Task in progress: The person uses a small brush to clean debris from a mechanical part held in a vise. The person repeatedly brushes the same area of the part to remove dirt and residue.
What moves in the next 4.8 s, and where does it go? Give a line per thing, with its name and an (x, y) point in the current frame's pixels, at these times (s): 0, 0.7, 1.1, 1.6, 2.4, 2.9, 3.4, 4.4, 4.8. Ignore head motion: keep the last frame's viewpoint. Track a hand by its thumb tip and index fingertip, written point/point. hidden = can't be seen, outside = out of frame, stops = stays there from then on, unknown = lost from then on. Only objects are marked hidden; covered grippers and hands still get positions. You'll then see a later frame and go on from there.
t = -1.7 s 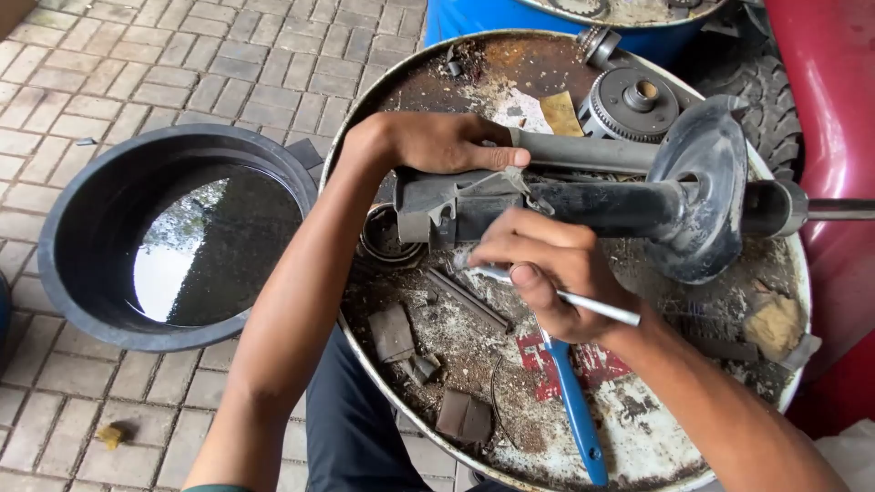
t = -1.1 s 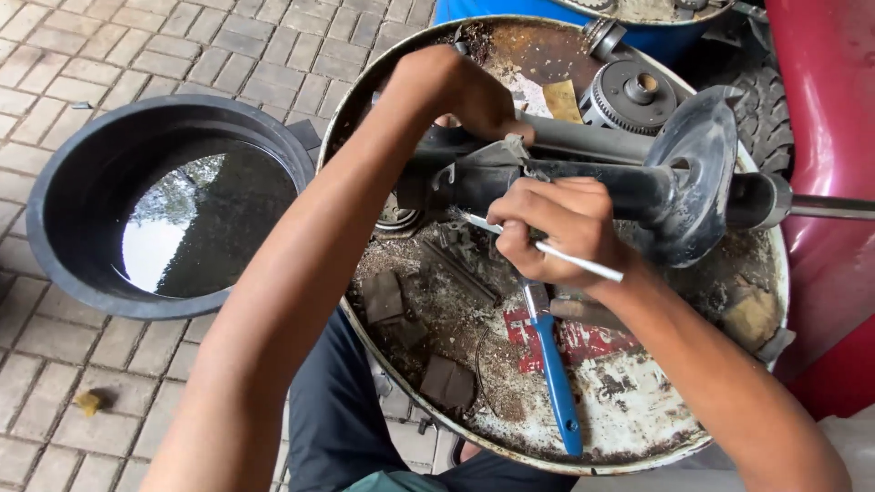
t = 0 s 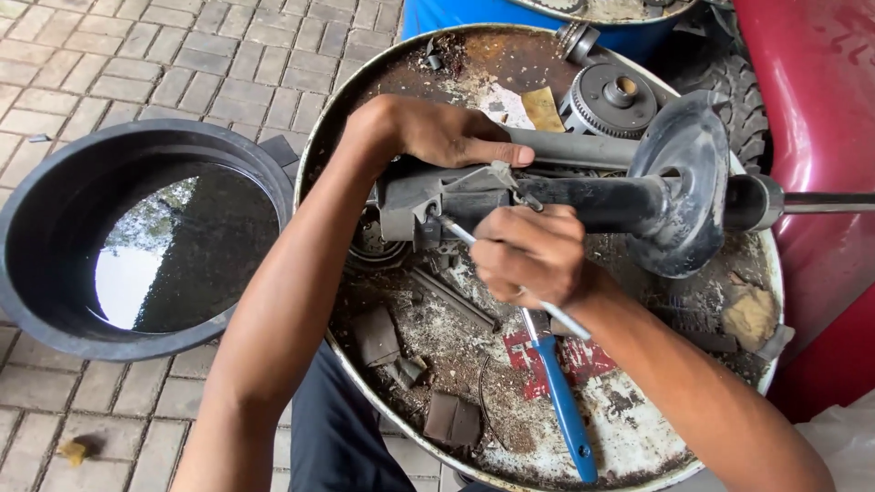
small white-handled brush: (513, 276) (511, 281) (508, 283) (502, 281) (506, 288) (514, 296) (493, 313) (535, 286) (530, 269)
right hand: (484, 250)/(484, 260) (467, 240)/(467, 255) (476, 235)/(464, 251) (469, 236)/(455, 250) (469, 231)/(455, 249) (474, 230)/(458, 251) (428, 235)/(436, 260) (501, 295)/(474, 255) (506, 264)/(500, 251)

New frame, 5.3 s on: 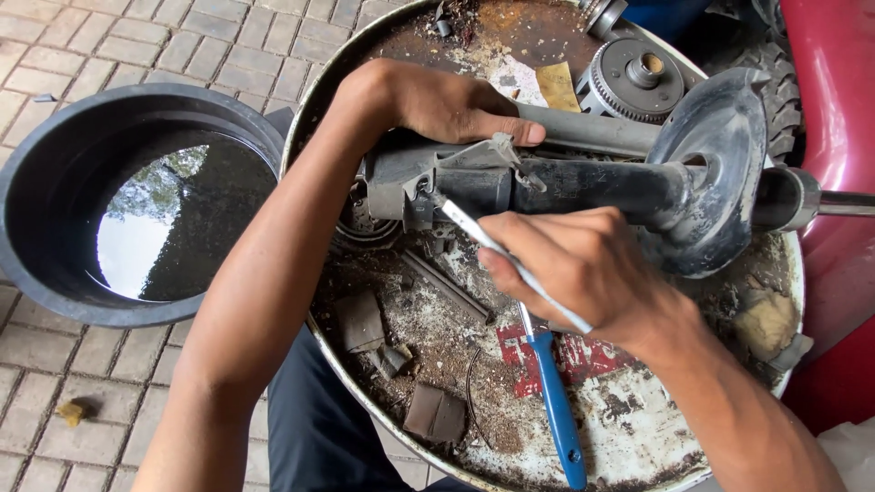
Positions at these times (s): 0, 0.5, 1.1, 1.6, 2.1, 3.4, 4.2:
small white-handled brush: (511, 262) (499, 269) (511, 262) (502, 268) (530, 247) (496, 263) (489, 267)
left hand: (546, 138)/(516, 134) (549, 139)/(516, 138) (548, 138)/(519, 141) (547, 136)/(516, 147) (548, 137)/(515, 146) (543, 139)/(518, 142) (545, 140)/(518, 154)
right hand: (483, 254)/(483, 239) (473, 256)/(471, 248) (487, 250)/(469, 246) (475, 252)/(456, 246) (493, 232)/(474, 234) (478, 243)/(464, 241) (474, 251)/(466, 268)

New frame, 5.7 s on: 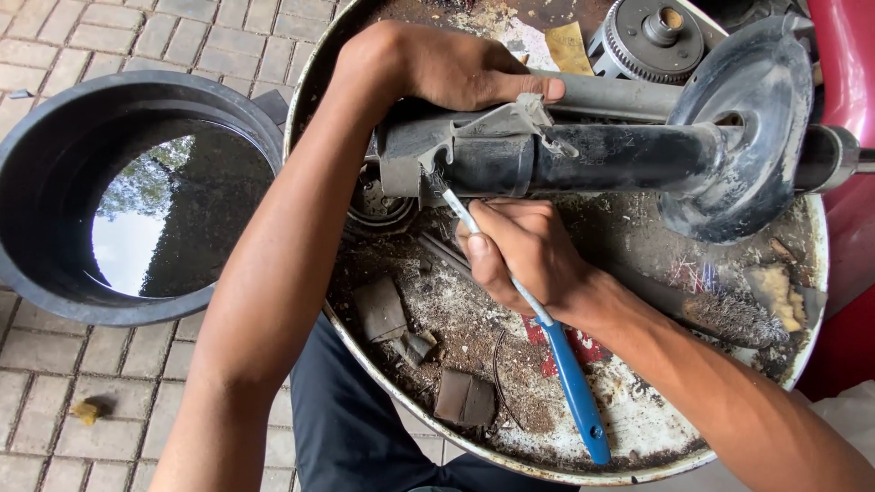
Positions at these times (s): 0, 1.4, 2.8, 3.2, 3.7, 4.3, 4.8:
small white-handled brush: (492, 249) (484, 256) (501, 252) (509, 247) (506, 247) (525, 249) (517, 248)
right hand: (474, 232)/(470, 246) (462, 238)/(467, 253) (481, 237)/(478, 256) (485, 234)/(490, 256) (485, 231)/(482, 254) (505, 236)/(504, 257) (504, 229)/(500, 253)

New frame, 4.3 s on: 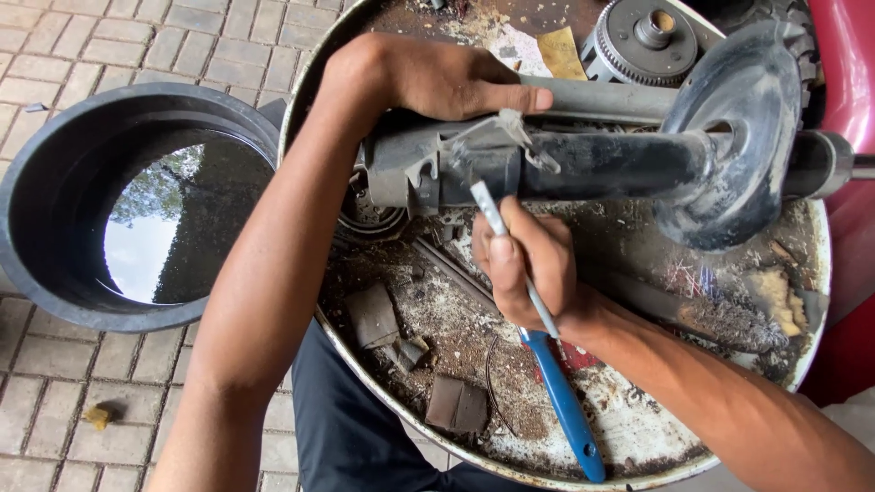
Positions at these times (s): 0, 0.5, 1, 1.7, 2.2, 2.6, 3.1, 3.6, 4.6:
small white-handled brush: (513, 254) (503, 254) (528, 233) (535, 231) (615, 264) (698, 398) (630, 332) (582, 276) (516, 227)
black shock absorber strut: (623, 164) (619, 162) (625, 157) (629, 154) (620, 159) (613, 163) (605, 168) (617, 168) (620, 165)
dark worn wire brush: (681, 310) (681, 310) (681, 310) (681, 310) (655, 295) (641, 287) (656, 272) (664, 270) (684, 265)
right hand: (491, 242)/(493, 263) (487, 235)/(488, 259) (515, 204)/(512, 204) (503, 205)/(514, 212) (589, 238)/(584, 234) (687, 306)/(617, 270) (680, 308)/(607, 275) (546, 251)/(515, 269) (508, 206)/(499, 228)

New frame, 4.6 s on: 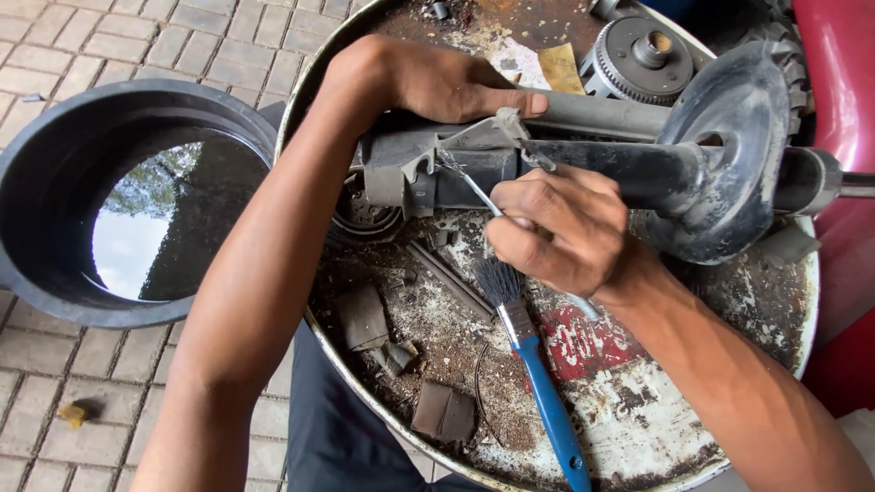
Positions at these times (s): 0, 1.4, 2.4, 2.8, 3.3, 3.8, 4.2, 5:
small white-handled brush: (514, 228) (510, 233) (507, 230) (503, 229) (508, 231) (502, 232) (503, 248) (526, 255)
right hand: (507, 207)/(497, 229) (503, 200)/(493, 225) (498, 195)/(493, 222) (493, 197)/(490, 221) (492, 207)/(493, 227) (486, 207)/(491, 233) (470, 216)/(484, 234) (481, 210)/(485, 237)

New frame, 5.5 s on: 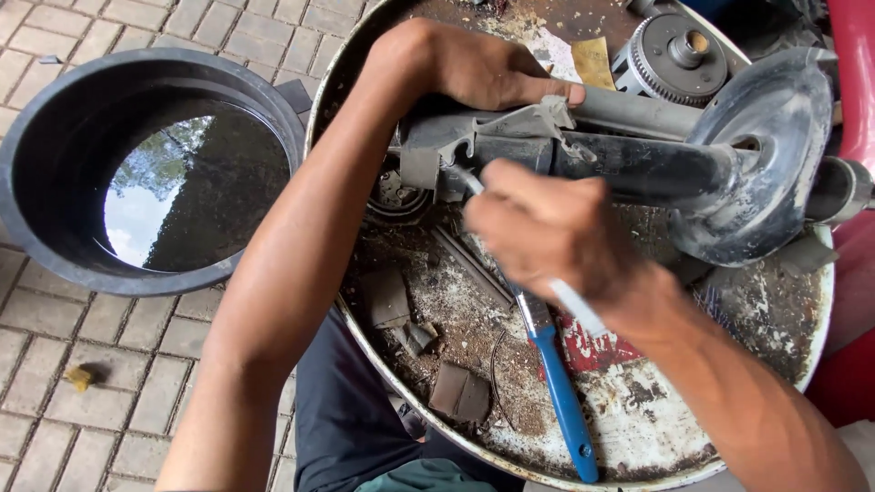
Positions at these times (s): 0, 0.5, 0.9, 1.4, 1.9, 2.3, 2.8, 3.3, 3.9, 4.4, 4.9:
small white-handled brush: (526, 251) (516, 253) (535, 245) (528, 246) (544, 234) (545, 247) (532, 242) (533, 250) (530, 246) (538, 251) (553, 226)
left hand: (589, 96)/(539, 112) (591, 95)/(541, 103) (589, 95)/(532, 112) (589, 97)/(540, 105) (588, 95)/(538, 107) (589, 92)/(539, 110) (590, 94)/(522, 134) (592, 96)/(534, 113) (588, 95)/(537, 108) (586, 97)/(525, 113) (583, 94)/(520, 109)
right hand: (500, 198)/(496, 225) (500, 201)/(494, 227) (512, 192)/(494, 221) (496, 190)/(502, 222) (497, 192)/(501, 230) (500, 198)/(504, 231) (497, 197)/(489, 226) (507, 202)/(516, 234) (503, 189)/(495, 215) (492, 192)/(493, 222) (507, 176)/(499, 211)

